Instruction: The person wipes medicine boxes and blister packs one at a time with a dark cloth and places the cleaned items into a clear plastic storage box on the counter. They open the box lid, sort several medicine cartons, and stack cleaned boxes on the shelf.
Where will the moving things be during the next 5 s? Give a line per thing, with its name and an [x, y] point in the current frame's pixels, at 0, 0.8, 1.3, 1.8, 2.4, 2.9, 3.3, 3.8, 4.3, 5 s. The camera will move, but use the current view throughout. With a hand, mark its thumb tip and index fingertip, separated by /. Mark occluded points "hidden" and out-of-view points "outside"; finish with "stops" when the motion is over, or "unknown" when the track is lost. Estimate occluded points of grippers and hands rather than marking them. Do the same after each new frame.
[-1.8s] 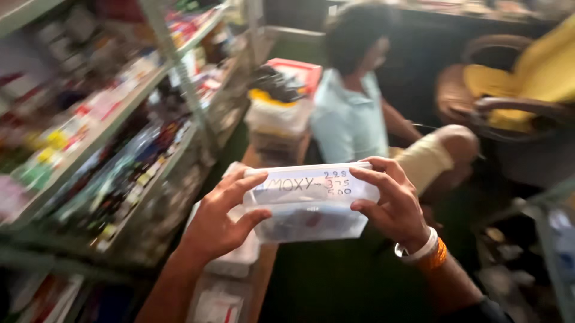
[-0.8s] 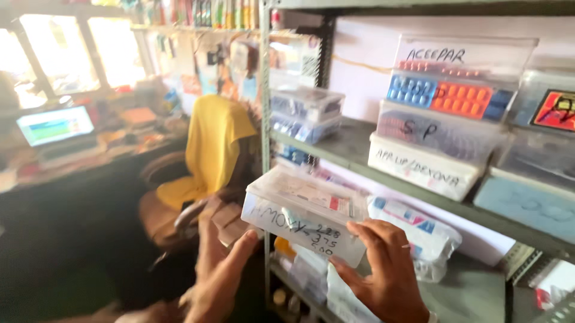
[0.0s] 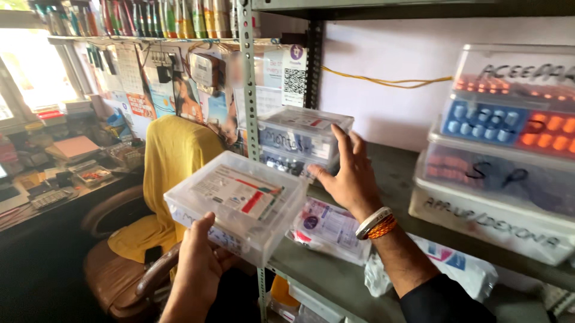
clear box labelled AMOXY 228/375/500: [236, 205] [272, 233] [232, 269] [239, 272] [305, 235] [319, 190] [322, 191] [332, 192] [331, 189] [327, 189]
clear box labelled Montas: [304, 133] [305, 161] [251, 210] [259, 210] [330, 182] [332, 158] [332, 158] [336, 161] [332, 159] [327, 160]
clear box labelled AMOXY 625: [296, 163] [296, 163] [296, 163] [320, 161] [376, 97] [360, 127] [349, 124] [352, 123] [343, 121] [336, 121]
left hand: [207, 218]/[217, 216] [255, 235]/[253, 237] [216, 256]/[220, 248] [216, 253]/[221, 243] [294, 219]/[290, 212] [313, 176]/[308, 180] [318, 186]/[289, 187] [332, 174]/[277, 123] [323, 168]/[273, 124] [318, 166]/[273, 124]
right hand: [310, 168]/[334, 127] [337, 206]/[356, 186] [334, 199]/[342, 182] [338, 182]/[347, 163] [398, 123]/[426, 100] [387, 144]/[411, 122] [367, 143]/[389, 125] [359, 165]/[408, 125] [357, 165]/[390, 132] [355, 136]/[374, 111]

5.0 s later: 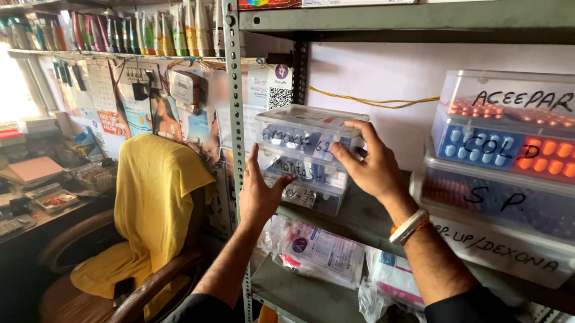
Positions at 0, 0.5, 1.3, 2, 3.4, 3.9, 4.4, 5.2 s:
clear box labelled AMOXY 228/375/500: [305, 196] [305, 194] [292, 189] [287, 181] [317, 177] hidden hidden hidden
clear box labelled Montas: [304, 169] [308, 167] [294, 161] [291, 156] [314, 151] hidden hidden hidden
clear box labelled AMOXY 625: [311, 132] [313, 133] [299, 130] [296, 124] hidden hidden hidden hidden
left hand: [296, 175]/[252, 137] [282, 176]/[252, 159] [286, 191]/[273, 178] [286, 193]/[275, 171] [290, 277]/[275, 252] outside unknown
right hand: [328, 145]/[344, 122] [332, 177]/[350, 158] [309, 174]/[331, 146] [300, 184]/[324, 157] [299, 262]/[301, 225] outside unknown

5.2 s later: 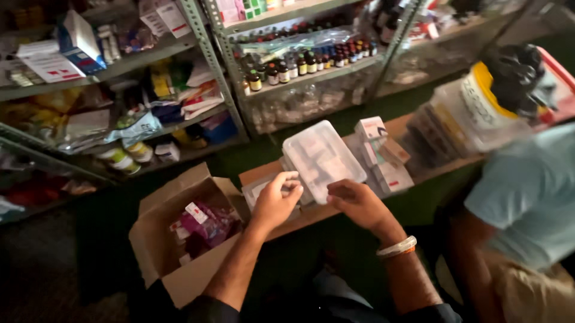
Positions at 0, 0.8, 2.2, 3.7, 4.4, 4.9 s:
clear plastic lid: [323, 158] [326, 161] [319, 164] [372, 101] [367, 79] [364, 59]
clear plastic tub of blister packs: [323, 167] [324, 169] [317, 169] [315, 153] stops
dark cloth: [512, 79] [512, 79] [512, 79] [512, 79] [511, 62] [367, 74]
left hand: [299, 190]/[295, 176] [299, 138]/[283, 119] [292, 160]/[281, 158] [334, 130]/[323, 112] [340, 98]/[349, 103] [352, 94]/[356, 102]
right hand: [330, 201]/[328, 191] [335, 188]/[334, 198] [350, 175]/[358, 184] [427, 131]/[419, 137] [500, 61]/[542, 40] [366, 85]/[368, 79]

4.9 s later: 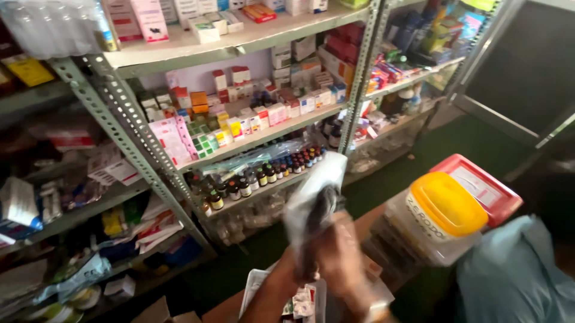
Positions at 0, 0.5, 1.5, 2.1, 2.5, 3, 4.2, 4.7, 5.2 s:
clear plastic lid: [314, 197] [280, 200] [281, 249] [225, 193] [206, 252] [219, 227] [275, 233] [309, 222] [384, 225]
dark cloth: [319, 220] [259, 217] [269, 184] [187, 194] [266, 153] [238, 183] [285, 205] [223, 262] outside
left hand: [309, 236]/[314, 246] [279, 246]/[288, 252] [231, 202]/[258, 181] [171, 203]/[211, 183] [147, 229]/[184, 195] [151, 235]/[183, 197] [278, 212]/[286, 222] [305, 233]/[319, 245] [349, 202]/[359, 208]
right hand: [319, 236]/[320, 230] [279, 229]/[276, 208] [259, 209]/[263, 184] [191, 249]/[199, 203] [266, 172]/[284, 143] [233, 225]/[235, 200] [282, 253]/[295, 212] [285, 293]/[271, 268] outside/[376, 313]

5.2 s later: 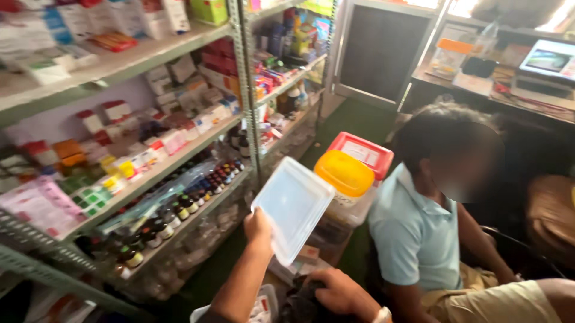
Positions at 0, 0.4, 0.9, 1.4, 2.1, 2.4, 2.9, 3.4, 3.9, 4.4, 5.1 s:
clear plastic lid: [291, 208] [340, 173] stops
dark cloth: [304, 301] [337, 277] [315, 257] [282, 278] [279, 297] [218, 305] [256, 318] outside outside outside outside
bundle of blister packs with white and red backs: outside outside outside outside outside [187, 322] outside outside outside outside outside
left hand: [258, 200]/[269, 202] [315, 166]/[302, 164] [268, 225]/[271, 220] outside/[197, 320] outside/[211, 315] [206, 315]/[215, 294] [213, 295]/[244, 292] outside/[249, 322] outside/[218, 302] outside outside
right hand: [321, 294]/[308, 286] [362, 285]/[345, 270] [332, 264]/[322, 250] [293, 253]/[281, 253] [296, 283]/[285, 264] [231, 320]/[233, 297] [272, 320]/[266, 281] [306, 322]/[298, 305] outside outside outside

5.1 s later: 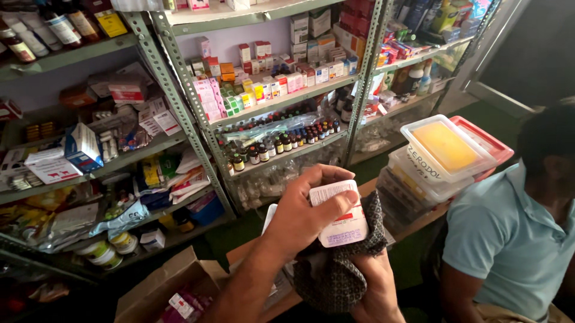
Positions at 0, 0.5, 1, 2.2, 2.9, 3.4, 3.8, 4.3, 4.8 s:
dark cloth: [334, 269] [338, 248] [331, 265] [408, 156] [335, 236] [326, 215] [304, 180] [338, 186] [317, 174]
bundle of blister packs with white and red backs: [339, 214] [322, 199] [346, 216] [435, 138] stops
small bundle of green-pill blister packs: [300, 233] [300, 233] [300, 233] [300, 233] [297, 222] [295, 213] [295, 205] [295, 192] [298, 180]
left hand: [350, 198]/[351, 181] [324, 180]/[327, 168] [350, 207]/[352, 195] [294, 190]/[292, 186] [301, 247]/[302, 230] [296, 221]/[293, 205] [278, 173]/[299, 167] [275, 174]/[306, 179] [288, 168]/[308, 162]
right hand: [350, 247]/[343, 215] [348, 234]/[353, 210] [350, 235]/[354, 219] [396, 156]/[407, 148] [350, 216]/[345, 218] [340, 202]/[339, 194] [298, 206]/[298, 186] [356, 181]/[360, 165] [300, 196]/[310, 174]

